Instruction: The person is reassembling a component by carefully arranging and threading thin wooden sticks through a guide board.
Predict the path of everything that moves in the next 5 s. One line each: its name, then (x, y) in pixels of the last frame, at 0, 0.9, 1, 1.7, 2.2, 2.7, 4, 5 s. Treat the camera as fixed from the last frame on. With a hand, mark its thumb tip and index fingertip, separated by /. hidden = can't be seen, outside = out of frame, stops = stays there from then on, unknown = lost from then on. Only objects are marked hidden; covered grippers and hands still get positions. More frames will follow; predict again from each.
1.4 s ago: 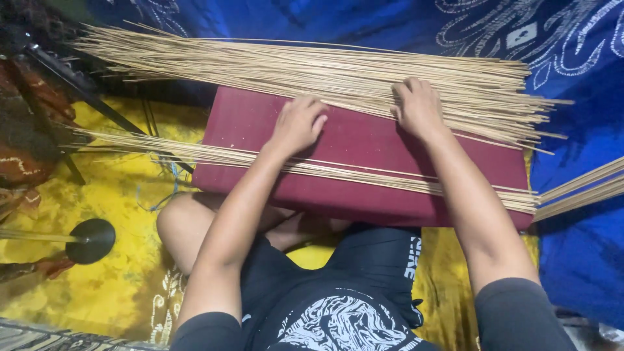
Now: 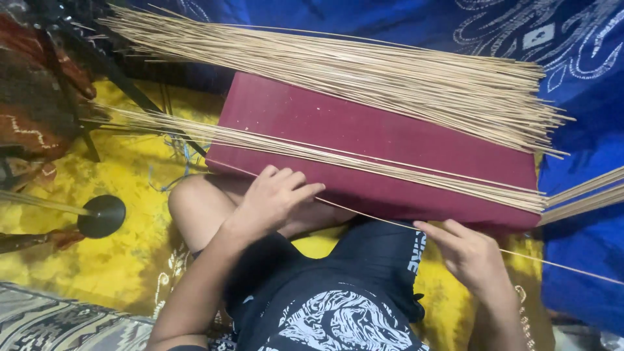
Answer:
thin wooden stick: (375, 217) (277, 162) (278, 172) (287, 169) (300, 182) (323, 192) (373, 217) (368, 190)
left hand: (305, 193)/(321, 185) (302, 181)/(299, 169) (321, 190)/(319, 185) (308, 178)/(303, 184) (344, 201)/(341, 206) (348, 207)/(339, 204) (327, 210)/(327, 205) (275, 178)/(279, 177)
right hand: (446, 240)/(419, 221) (418, 218)/(400, 211) (409, 219)/(393, 211) (435, 225)/(419, 217) (431, 214)/(414, 206) (434, 220)/(411, 212) (441, 229)/(426, 223) (464, 214)/(440, 200)

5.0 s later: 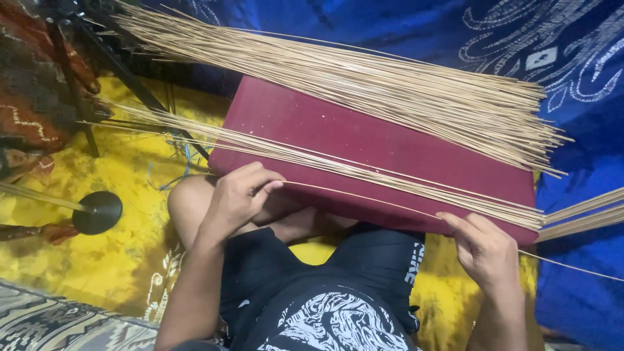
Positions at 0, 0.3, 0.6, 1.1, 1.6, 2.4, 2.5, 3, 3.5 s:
thin wooden stick: (371, 199) (368, 195) (367, 194) (359, 189) (334, 204) (286, 188) (283, 187) (281, 183) (324, 165)
left hand: (278, 182)/(282, 182) (236, 163)/(242, 166) (210, 157)/(210, 170) (178, 165)/(174, 160) (318, 198)/(335, 201) (307, 193)/(326, 201) (303, 191)/(321, 200) (265, 175)/(285, 180) (242, 139)/(245, 141)
right hand: (464, 228)/(441, 212) (471, 229)/(447, 213) (466, 229)/(446, 214) (433, 223)/(420, 217) (375, 216)/(362, 210) (382, 226)/(376, 224) (381, 229)/(375, 227) (419, 224)/(405, 217) (481, 209)/(482, 206)

